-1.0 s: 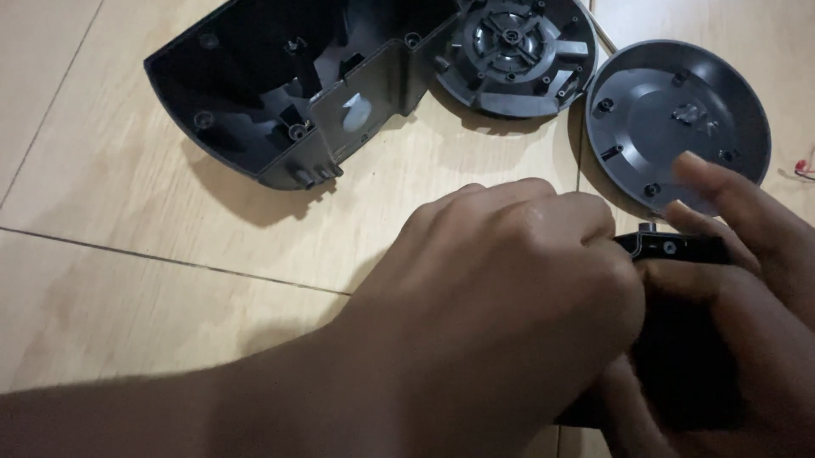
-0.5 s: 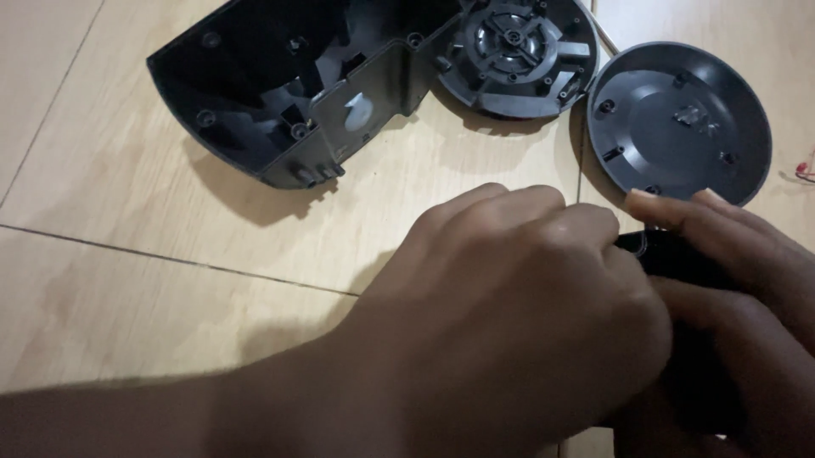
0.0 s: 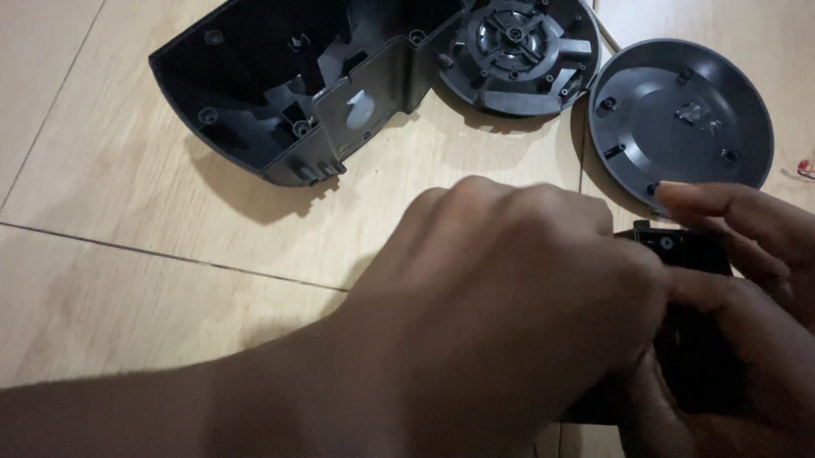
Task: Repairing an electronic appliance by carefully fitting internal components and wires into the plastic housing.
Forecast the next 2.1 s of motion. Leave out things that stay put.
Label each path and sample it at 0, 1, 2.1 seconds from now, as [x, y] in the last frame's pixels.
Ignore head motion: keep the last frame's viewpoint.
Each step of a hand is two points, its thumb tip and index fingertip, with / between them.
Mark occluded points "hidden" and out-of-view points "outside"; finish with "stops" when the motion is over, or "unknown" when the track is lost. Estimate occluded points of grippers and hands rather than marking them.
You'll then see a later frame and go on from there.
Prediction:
thin dark wire with white connector: hidden [668, 308] [607, 367]
left hand: [583, 340]/[570, 324] [610, 295]/[566, 308] [597, 283]/[564, 293]
right hand: [625, 340]/[633, 280] [642, 281]/[647, 273] [646, 315]/[648, 314]

